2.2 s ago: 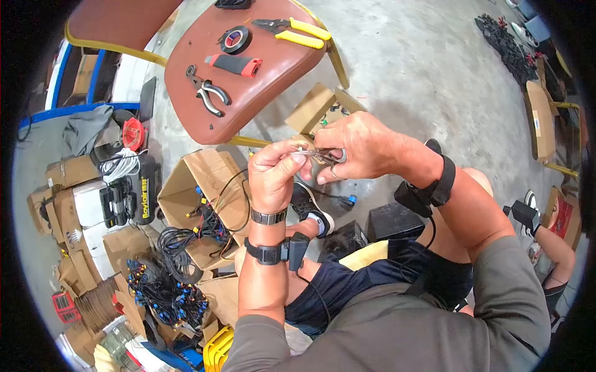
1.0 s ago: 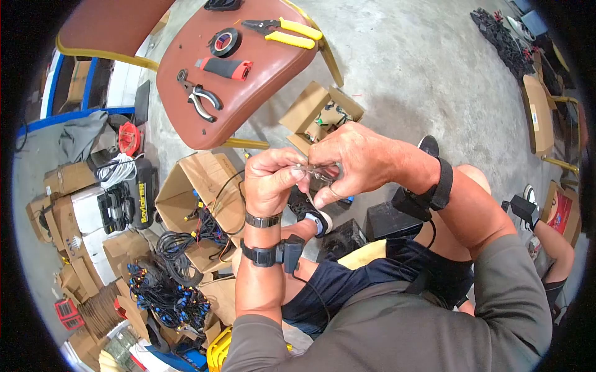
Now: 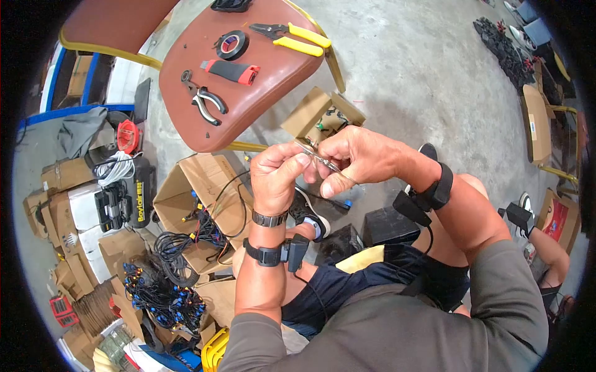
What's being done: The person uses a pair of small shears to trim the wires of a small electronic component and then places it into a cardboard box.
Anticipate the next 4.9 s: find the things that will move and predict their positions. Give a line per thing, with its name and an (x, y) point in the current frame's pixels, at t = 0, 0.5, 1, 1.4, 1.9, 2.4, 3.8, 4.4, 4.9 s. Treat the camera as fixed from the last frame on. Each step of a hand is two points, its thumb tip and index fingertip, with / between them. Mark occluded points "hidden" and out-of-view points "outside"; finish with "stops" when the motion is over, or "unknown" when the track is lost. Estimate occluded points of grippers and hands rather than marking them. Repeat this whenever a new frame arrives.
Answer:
small metal scissors: (322, 160) (325, 140) (330, 137) (335, 131) (333, 131) (332, 129) (331, 130) stops
small green circuit board with wire: (306, 153) (301, 138) (302, 123) (313, 121) (311, 126) (309, 126) (307, 125) (311, 129) (311, 130)
left hand: (303, 158)/(306, 151) (296, 143)/(301, 136) (298, 126)/(302, 121) (310, 127)/(310, 119) (309, 131)/(308, 124) (305, 132)/(306, 127) (306, 126)/(307, 125) (310, 129)/(311, 128) (311, 131)/(310, 129)
right hand: (324, 195)/(322, 183) (326, 168)/(340, 152) (331, 162)/(345, 141) (338, 152)/(351, 135) (340, 142)/(349, 130) (344, 137)/(350, 128) (342, 137)/(349, 128) (339, 143)/(346, 131) (338, 147)/(348, 132)

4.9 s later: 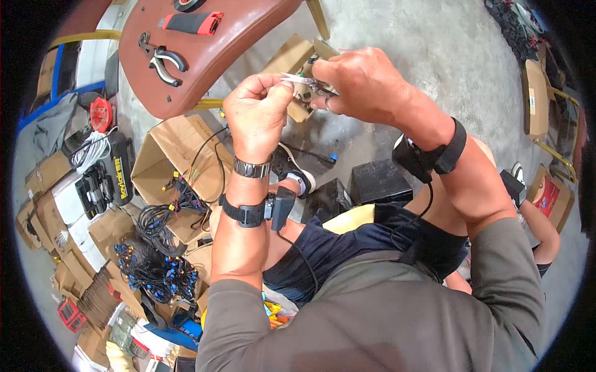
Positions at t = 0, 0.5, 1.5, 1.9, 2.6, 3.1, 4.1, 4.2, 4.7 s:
left hand: (287, 81)/(287, 79) (284, 83)/(284, 79) (286, 84)/(287, 79) (283, 81)/(284, 79) (274, 76)/(277, 73) (276, 77)/(281, 71) (276, 76)/(282, 75) (278, 76)/(282, 75) (281, 75)/(283, 69)
right hand: (322, 99)/(334, 81) (321, 99)/(329, 83) (313, 115)/(328, 91) (313, 110)/(329, 89) (312, 111)/(330, 90) (318, 108)/(331, 89) (322, 99)/(332, 81) stops

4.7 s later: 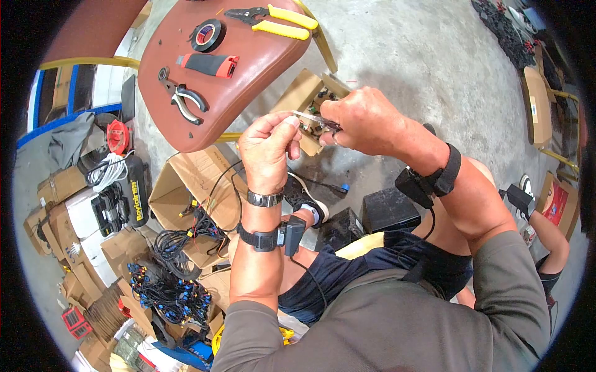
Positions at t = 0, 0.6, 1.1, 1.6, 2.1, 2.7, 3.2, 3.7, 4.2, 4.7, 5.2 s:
small metal scissors: (322, 122) (319, 127) (321, 131) (319, 131) (321, 134) (325, 128) (323, 133) (322, 134) (320, 133) (320, 129) (323, 128)
small green circuit board with wire: (295, 114) (294, 119) (301, 125) (300, 125) (303, 129) (298, 121) stops
left hand: (294, 120)/(295, 114) (291, 120)/(292, 116) (301, 128)/(299, 122) (299, 129)/(299, 123) (303, 133)/(303, 129) (295, 125)/(294, 121) stops
right hand: (328, 138)/(342, 122) (325, 144)/(337, 128) (326, 148)/(338, 129) (326, 148)/(337, 130) (328, 150)/(338, 132) (329, 149)/(342, 130) (328, 157)/(340, 136) (330, 157)/(340, 136) (329, 154)/(338, 135) (329, 149)/(339, 130) (332, 145)/(343, 127)

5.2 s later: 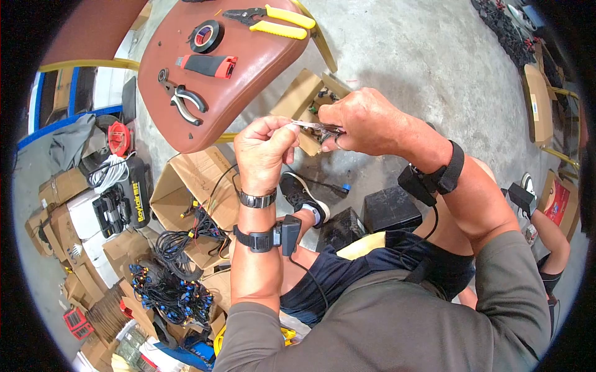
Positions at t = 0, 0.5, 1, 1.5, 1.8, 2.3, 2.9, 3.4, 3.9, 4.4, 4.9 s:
small metal scissors: (321, 127) (313, 130) (316, 133) (319, 133) (321, 134) (330, 139) (328, 140) (337, 133) (329, 122) (326, 104) (325, 111)
small green circuit board with wire: (294, 123) (289, 119) (297, 126) (300, 127) (303, 127) (311, 132) (309, 136) (310, 133) (289, 116) (298, 113) (289, 102)
left hand: (292, 126)/(292, 123) (287, 120)/(285, 120) (297, 129)/(295, 123) (299, 131)/(297, 127) (302, 128)/(301, 125) (310, 135)/(312, 132) (311, 139)/(311, 135) (309, 135)/(309, 132) (287, 123)/(288, 114) (289, 108)/(285, 109) (285, 106)/(284, 90)
right hand: (331, 145)/(341, 126) (320, 149)/(333, 131) (323, 152)/(333, 133) (325, 150)/(335, 133) (327, 151)/(337, 135) (334, 162)/(345, 141) (333, 162)/(345, 140) (342, 156)/(354, 137) (336, 138)/(346, 122) (331, 124)/(344, 109) (327, 131)/(342, 113)

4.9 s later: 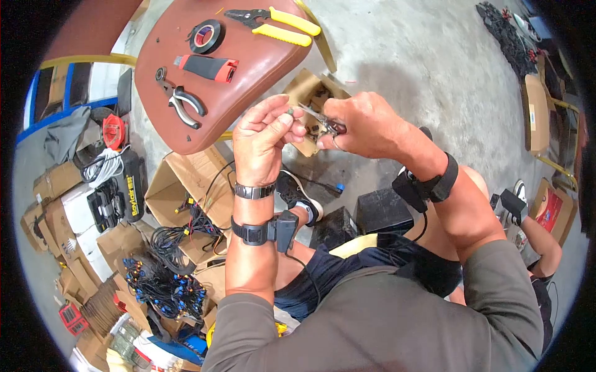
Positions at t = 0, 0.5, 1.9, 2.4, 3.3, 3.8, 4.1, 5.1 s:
small metal scissors: (325, 121) (307, 153) (298, 164) (302, 160) (305, 162) (302, 161) (304, 165) (309, 172)
small green circuit board with wire: (291, 112) (269, 149) (269, 155) (270, 151) (271, 156) (266, 153) (267, 156) (270, 160)
left hand: (286, 115)/(286, 99) (262, 156)/(263, 138) (265, 158)/(273, 146) (268, 154)/(277, 139) (271, 159)/(281, 148) (265, 156)/(273, 146) (266, 159)/(274, 148) (273, 165)/(278, 153)
right hand: (326, 141)/(342, 124) (305, 179)/(320, 154) (309, 188)/(318, 160) (306, 182)/(313, 160) (307, 186)/(318, 165) (309, 187)/(323, 165) (309, 189)/(322, 167) (310, 200)/(326, 176)

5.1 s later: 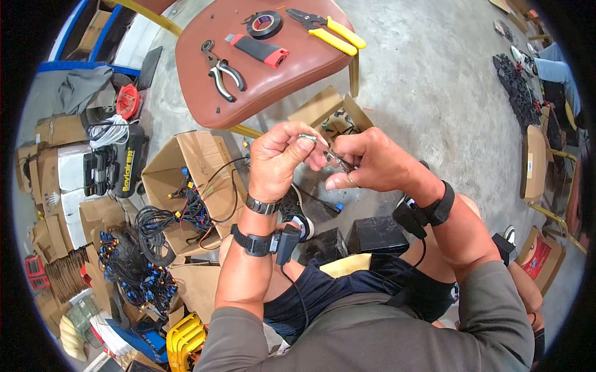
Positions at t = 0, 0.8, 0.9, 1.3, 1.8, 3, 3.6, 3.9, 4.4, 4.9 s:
small metal scissors: (337, 159) (337, 161) (335, 158) (333, 159) (337, 162) (351, 179) (341, 164) (342, 164) (352, 170) (351, 171)
small green circuit board with wire: (306, 137) (307, 139) (306, 135) (304, 134) (302, 134) (313, 159) (309, 138) (310, 137) (316, 147) (314, 152)
left hand: (310, 141)/(315, 132) (306, 143)/(315, 134) (305, 140)/(315, 132) (302, 138)/(314, 134) (299, 137)/(319, 140) (314, 162)/(318, 168) (307, 139)/(323, 141) (307, 142)/(323, 142) (318, 153)/(325, 155) (317, 158)/(323, 158)
right hand: (333, 186)/(352, 167) (333, 192)/(349, 183) (330, 189)/(346, 181) (329, 185)/(341, 176) (328, 192)/(340, 182) (351, 207)/(363, 201) (338, 194)/(343, 188) (336, 194)/(346, 190) (349, 200)/(359, 196) (351, 200)/(362, 197)

